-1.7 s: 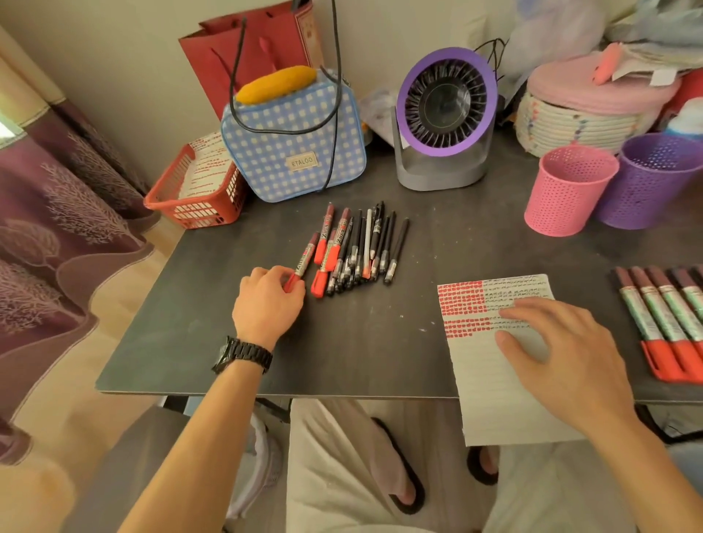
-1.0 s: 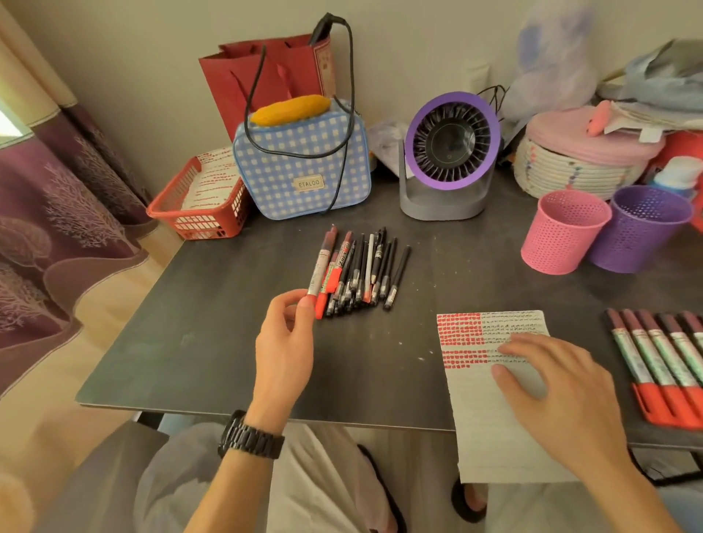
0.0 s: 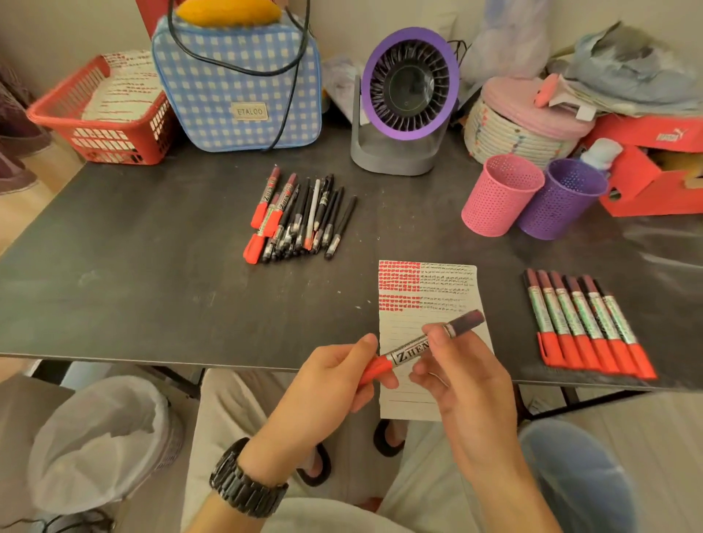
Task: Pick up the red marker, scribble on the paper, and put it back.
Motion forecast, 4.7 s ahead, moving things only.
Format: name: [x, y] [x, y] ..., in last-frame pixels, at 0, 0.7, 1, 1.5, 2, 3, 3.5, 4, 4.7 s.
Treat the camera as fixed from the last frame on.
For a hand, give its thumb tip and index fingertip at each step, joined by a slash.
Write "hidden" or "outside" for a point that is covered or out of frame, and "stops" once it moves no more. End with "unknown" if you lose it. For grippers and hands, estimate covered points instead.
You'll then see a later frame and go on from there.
red marker: [420, 346] [443, 374] [449, 359] [524, 322] [482, 297] [461, 302] stops
left hand: [371, 329]/[395, 385] [388, 343]/[379, 391] [385, 345]/[378, 404] [404, 316]/[386, 307] [415, 346]/[391, 314] [411, 346]/[384, 311] [411, 347]/[384, 322] [410, 346]/[390, 310] [411, 346]/[389, 315]
right hand: [435, 332]/[417, 330] [465, 332]/[461, 371] [470, 311]/[485, 364] [562, 287]/[514, 305] [450, 270]/[446, 287] [436, 293]/[442, 311] [432, 295]/[438, 312] [434, 295]/[439, 312] [439, 295]/[442, 312]

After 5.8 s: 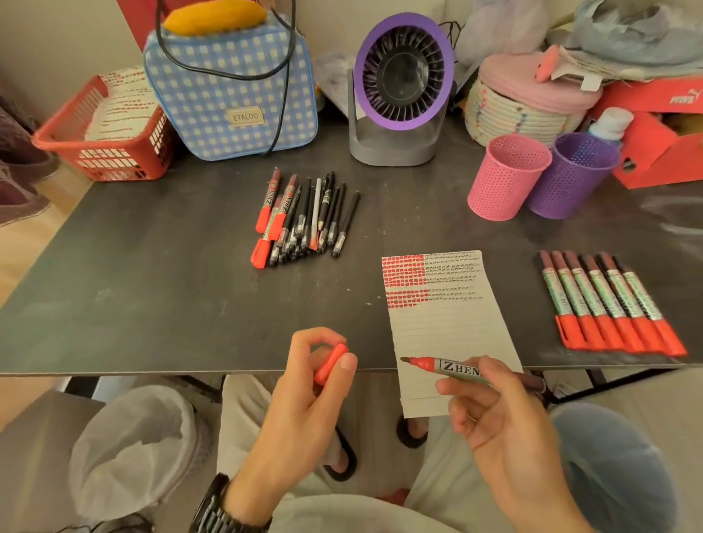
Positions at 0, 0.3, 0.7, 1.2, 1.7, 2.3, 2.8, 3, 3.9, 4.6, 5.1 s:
red marker: [472, 371] [447, 395] [426, 398] [423, 408] [402, 384] [424, 386] [425, 384] [432, 359] [553, 319] outside [691, 303]
left hand: [351, 361]/[347, 343] [361, 382]/[362, 357] [378, 393]/[382, 364] [384, 402]/[392, 378] [344, 311]/[367, 283] [379, 272]/[357, 315] [364, 270]/[350, 322] [366, 280]/[374, 312] [444, 331]/[448, 318] [433, 335]/[411, 297] [441, 335]/[420, 290]
right hand: [485, 362]/[462, 363] [467, 369]/[440, 368] [453, 375]/[428, 384] [434, 403]/[422, 391] [422, 401]/[396, 398] [423, 388]/[405, 400] [423, 389]/[419, 412] [429, 359]/[421, 365] [509, 328]/[501, 325] outside [667, 305]/[669, 301]

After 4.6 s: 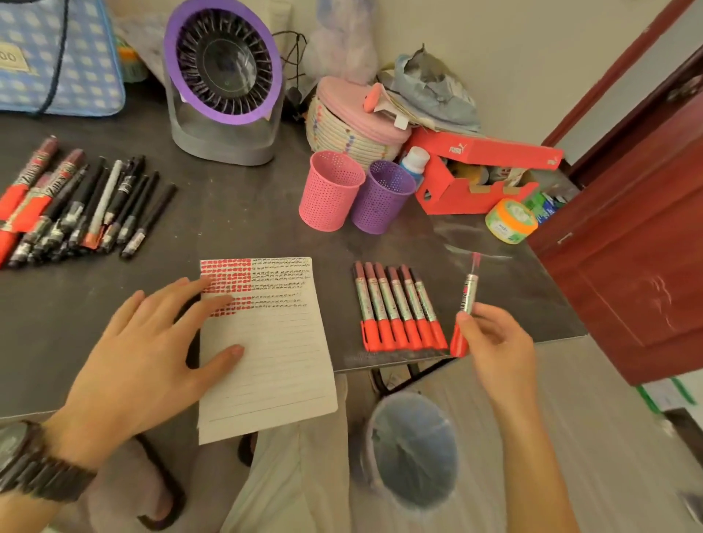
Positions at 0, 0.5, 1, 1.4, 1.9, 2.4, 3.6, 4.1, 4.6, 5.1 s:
red marker: [466, 304] [445, 307] [439, 308] stops
red marker: [20, 222] [20, 222] [20, 222] [20, 222] [20, 222] [20, 222] [112, 235] [243, 326] [242, 365] [234, 415]
left hand: [236, 349]/[224, 307] [242, 349]/[233, 298] [241, 347]/[234, 296] [241, 344]/[221, 281] [240, 345]/[221, 282] [94, 265]/[101, 237] [28, 261]/[60, 278] [169, 335]/[204, 359] [151, 329]/[164, 428] [179, 394]/[183, 441]
right hand: [457, 315]/[462, 311] [442, 308]/[444, 305] [442, 309]/[438, 308] [435, 305]/[431, 298] [272, 328]/[272, 303] [270, 326]/[270, 304] [267, 329]/[274, 312] [259, 318]/[248, 302] [230, 335]/[220, 342] [259, 367]/[230, 405]

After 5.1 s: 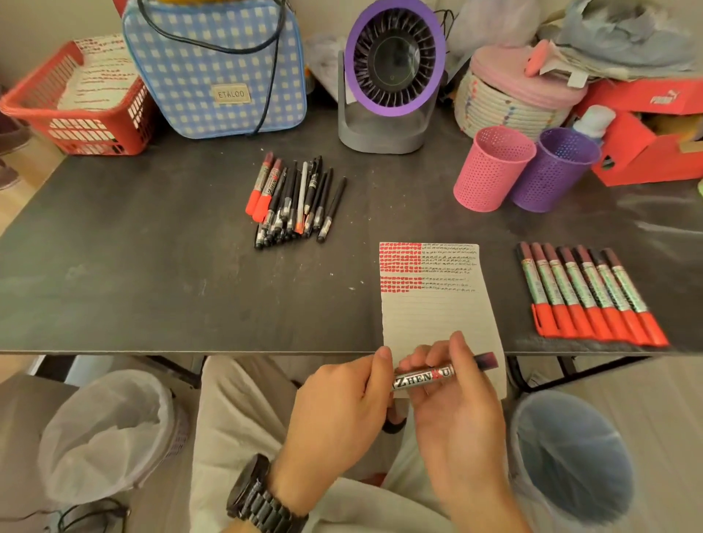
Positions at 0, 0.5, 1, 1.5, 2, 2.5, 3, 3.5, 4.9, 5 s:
red marker: [425, 376] [449, 421] [503, 379] [517, 292] [475, 267] [469, 285] [463, 286] [464, 285] [503, 277] [499, 284]
left hand: [387, 351]/[383, 391] [388, 398]/[387, 453] [380, 381]/[368, 447] [402, 295]/[384, 283] [404, 318]/[381, 299] [403, 317]/[377, 298] [403, 316]/[381, 285] [403, 315]/[380, 291] [399, 301]/[383, 281] [391, 290]/[381, 286]
right hand: [453, 336]/[430, 365] [459, 356]/[469, 420] [522, 321]/[540, 384] [565, 262]/[491, 269] [438, 243]/[443, 268] [432, 274]/[443, 293] [427, 275]/[434, 292] [428, 275]/[435, 293] [478, 241]/[469, 262] [497, 266]/[466, 266]

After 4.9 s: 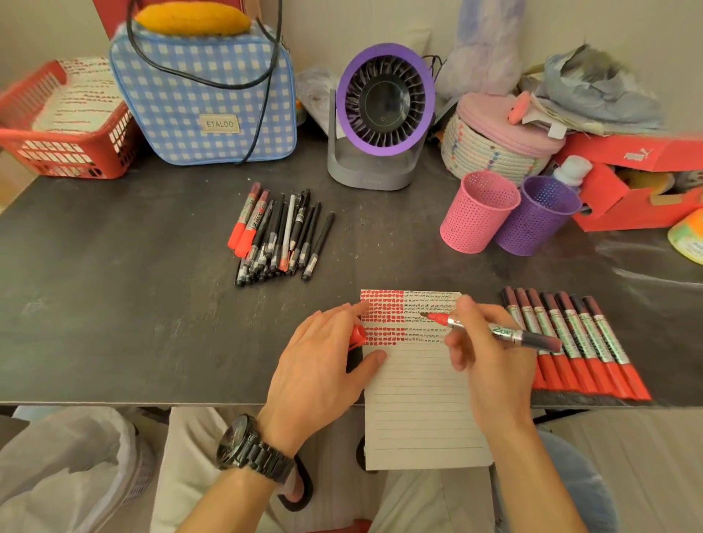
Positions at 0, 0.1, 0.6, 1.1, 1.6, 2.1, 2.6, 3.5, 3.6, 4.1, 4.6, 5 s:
red marker: [491, 331] [492, 341] [453, 447] [454, 502] [414, 508] [388, 504] [389, 498] [363, 480] [364, 471] [407, 417] [509, 388] [668, 374]
left hand: [385, 349]/[369, 327] [377, 339]/[366, 334] [324, 434]/[312, 419] [350, 469]/[341, 448] [380, 489]/[380, 450] [364, 477]/[368, 447] [384, 470]/[386, 394] [339, 341]/[311, 399] [337, 326]/[311, 386] [347, 391]/[364, 369] [408, 405]/[418, 372] [428, 389]/[437, 360]
right hand: [466, 294]/[457, 314] [486, 322]/[455, 319] [452, 417]/[436, 422] [459, 444]/[436, 449] [429, 457]/[404, 460] [433, 474]/[410, 453] [399, 475]/[379, 480] [356, 466]/[365, 482] [375, 458]/[366, 468] [409, 410]/[410, 401] [470, 385]/[465, 365] [574, 376]/[560, 367]

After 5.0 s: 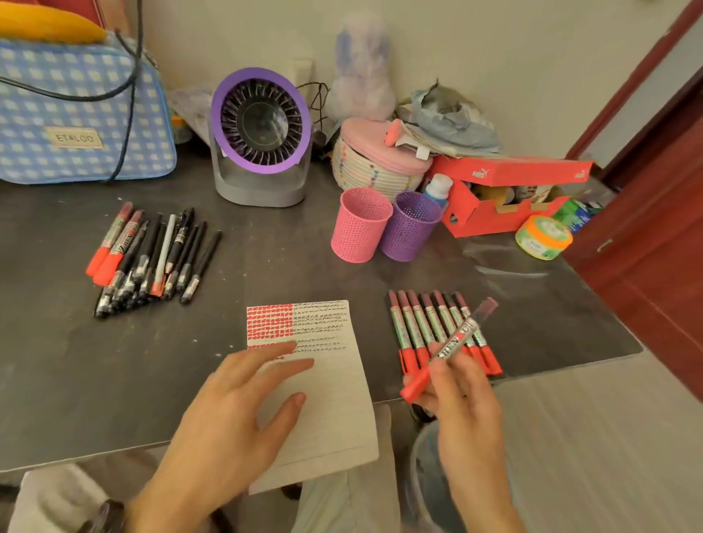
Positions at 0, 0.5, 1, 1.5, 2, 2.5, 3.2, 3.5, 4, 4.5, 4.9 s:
red marker: [450, 347] [492, 328] [487, 332] [474, 326] stops
red marker: [110, 238] [110, 238] [110, 238] [110, 238] [110, 238] [110, 238] [110, 243] [106, 247] [120, 245] [238, 386] [271, 400]
left hand: [305, 397]/[316, 368] [280, 364]/[274, 314] [278, 366]/[272, 319] [278, 366]/[272, 316] [279, 368]/[274, 316] [188, 307]/[193, 283] [115, 257]/[90, 260] [90, 243]/[75, 254] [64, 267]/[82, 287] [226, 425]/[223, 411] [224, 419]/[259, 462]
right hand: [432, 362]/[422, 357] [500, 336]/[497, 336] [490, 336]/[489, 339] [488, 332]/[486, 327] [302, 357]/[303, 339] [302, 358]/[303, 342] [302, 354]/[304, 339] [302, 354]/[304, 340] [304, 357]/[306, 343] [303, 355]/[311, 344] [281, 394]/[274, 384]

